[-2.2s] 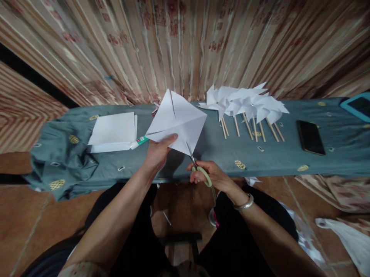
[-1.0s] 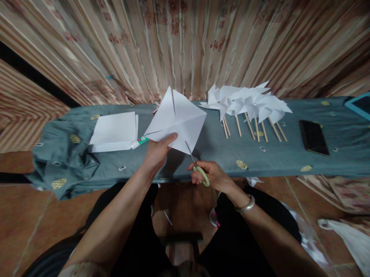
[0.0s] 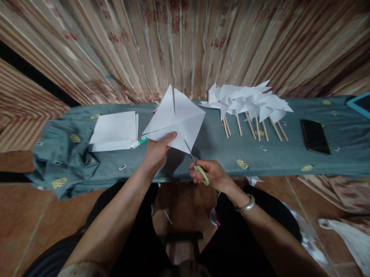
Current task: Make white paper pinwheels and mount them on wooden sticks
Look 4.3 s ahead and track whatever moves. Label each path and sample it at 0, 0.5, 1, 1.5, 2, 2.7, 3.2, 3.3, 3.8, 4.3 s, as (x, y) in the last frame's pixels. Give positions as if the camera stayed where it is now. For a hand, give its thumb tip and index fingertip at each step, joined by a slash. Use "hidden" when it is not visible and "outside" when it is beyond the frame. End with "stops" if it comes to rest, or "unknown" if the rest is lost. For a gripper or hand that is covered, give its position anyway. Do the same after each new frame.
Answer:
white paper square with diagonal slits: (175, 121) (175, 121) (183, 126) (187, 130) (186, 129) (186, 129) (185, 129) (186, 129) (173, 124) (196, 150)
scissors with light green handles: (196, 166) (197, 167) (198, 165) (200, 165) (200, 165) (199, 164) (199, 165) (199, 165) (222, 156) (228, 143)
left hand: (179, 133)/(168, 118) (179, 132)/(169, 119) (184, 137)/(174, 123) (187, 140)/(179, 128) (187, 139)/(180, 128) (186, 140)/(181, 129) (187, 140)/(181, 128) (186, 140)/(180, 127) (176, 134)/(170, 122) (192, 156)/(188, 148)
right hand: (187, 174)/(190, 172) (187, 176)/(189, 173) (190, 171)/(189, 171) (190, 171)/(190, 169) (189, 170)/(189, 170) (189, 170)/(189, 170) (188, 171)/(190, 170) (188, 171)/(189, 170) (216, 159)/(211, 160) (215, 152)/(216, 141)

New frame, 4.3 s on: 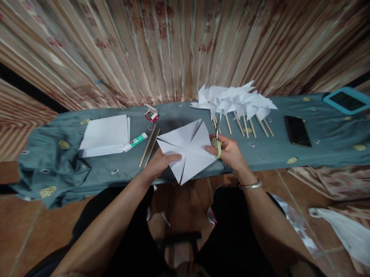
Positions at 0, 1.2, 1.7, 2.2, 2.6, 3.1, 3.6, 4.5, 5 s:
white paper square with diagonal slits: (187, 150) (174, 134) (157, 123) (163, 125) (165, 126) (164, 127) (163, 126) (166, 126) (166, 126)
scissors with light green handles: (217, 142) (196, 145) (184, 171) (185, 168) stops
left hand: (183, 156)/(180, 148) (181, 144)/(174, 137) (164, 132)/(156, 124) (170, 135)/(164, 131) (172, 136)/(165, 129) (171, 137)/(166, 132) (170, 136)/(164, 133) (171, 137)/(166, 133) (169, 137)/(162, 130)
right hand: (204, 151)/(206, 141) (183, 148)/(187, 146) (176, 177)/(176, 174) (176, 174)/(177, 176) (176, 173)/(176, 175) (175, 174)/(176, 174) (173, 176)/(175, 174) stops

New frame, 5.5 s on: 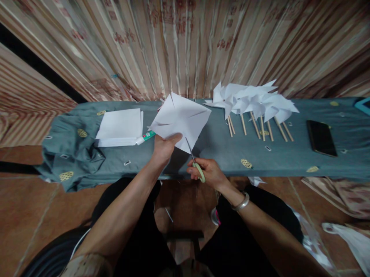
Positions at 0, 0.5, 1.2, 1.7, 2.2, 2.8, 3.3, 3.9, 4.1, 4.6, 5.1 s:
white paper square with diagonal slits: (180, 122) (180, 123) (188, 129) (189, 128) (187, 130) (187, 131) (186, 131) (190, 137) (195, 143) stops
scissors with light green handles: (195, 163) (194, 163) (198, 163) (198, 162) (198, 162) (198, 162) (198, 163) (227, 151) (224, 148) (226, 143) (224, 141)
left hand: (183, 133)/(175, 124) (182, 134)/(175, 124) (190, 142)/(184, 136) (191, 143)/(184, 137) (191, 142)/(184, 137) (191, 143)/(184, 137) (190, 141)/(183, 135) (190, 146)/(185, 141) (193, 150)/(189, 143) (192, 156)/(199, 148) (198, 162)/(199, 150)
right hand: (184, 171)/(188, 169) (184, 171)/(187, 169) (187, 167)/(188, 167) (187, 166)/(188, 167) (186, 167)/(190, 168) (186, 166)/(190, 168) (186, 168)/(189, 169) (222, 156)/(228, 145) (222, 150)/(230, 139) (224, 146)/(229, 141) (212, 140)/(216, 130)

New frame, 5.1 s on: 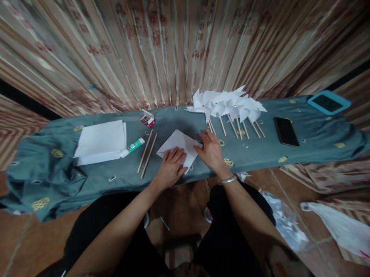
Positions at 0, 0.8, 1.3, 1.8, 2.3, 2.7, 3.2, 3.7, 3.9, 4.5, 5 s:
green and white glue stick: (133, 147) (133, 147) (133, 147) (134, 147) (158, 148) (184, 156) (193, 141) (189, 142) (189, 142) (187, 141) (186, 142)
left hand: (185, 167)/(186, 155) (185, 168)/(187, 156) (178, 161)/(179, 150) (131, 155)/(130, 147) (157, 154)/(160, 154) (184, 163)/(187, 168) (177, 162)/(182, 157) (180, 165)/(183, 160) stops
right hand: (196, 145)/(199, 135) (206, 144)/(204, 135) (192, 151)/(188, 152) (189, 148)/(185, 148) (176, 150)/(174, 149) (182, 153)/(181, 154) (187, 144)/(189, 142) (183, 146)/(185, 144) (182, 145)/(185, 144) (180, 145)/(183, 145) (179, 147)/(181, 145)

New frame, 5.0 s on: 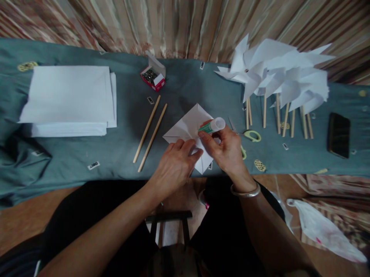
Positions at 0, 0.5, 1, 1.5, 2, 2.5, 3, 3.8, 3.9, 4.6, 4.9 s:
green and white glue stick: (211, 127) (211, 129) (214, 130) (215, 129) (216, 129) (213, 130) (212, 128) (213, 141) (207, 144) (189, 149) (175, 145)
left hand: (194, 159)/(200, 152) (194, 158)/(200, 151) (193, 159)/(200, 151) (193, 159)/(200, 151) (193, 159)/(200, 151) (193, 159)/(200, 151) (194, 160)/(200, 151) (182, 156)/(184, 122) (182, 157)/(184, 123) (182, 163)/(185, 132) (168, 156)/(173, 138)
right hand: (199, 134)/(202, 131) (199, 135)/(201, 132) (202, 135)/(204, 134) (203, 134)/(205, 133) (204, 134)/(205, 133) (202, 136)/(203, 135) (200, 133)/(202, 130) (215, 140)/(205, 138) (209, 146)/(200, 142) (183, 157)/(184, 155) (173, 160)/(174, 156)

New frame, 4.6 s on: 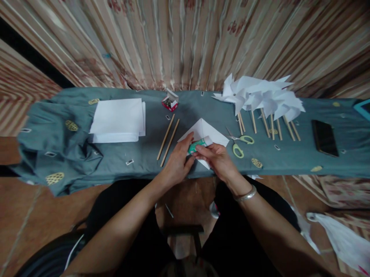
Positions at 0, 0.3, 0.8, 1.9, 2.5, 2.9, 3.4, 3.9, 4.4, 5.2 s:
green and white glue stick: (198, 146) (187, 144) (156, 137) (150, 134) stops
left hand: (193, 157)/(194, 134) (184, 150)/(186, 139) (159, 146)/(158, 129) (201, 153)/(202, 153) (200, 151)/(203, 149) (200, 150)/(202, 148) (200, 150)/(203, 148) (200, 150)/(203, 148) (200, 153)/(202, 149) (198, 151)/(206, 143)
right hand: (195, 146)/(195, 150) (188, 151)/(188, 152) (217, 157)/(208, 150) (209, 154)/(208, 150) (207, 147)/(206, 147) (208, 147)/(206, 148) (210, 148)/(203, 143) (207, 148)/(199, 142) (218, 140)/(211, 132) (223, 143)/(216, 133)

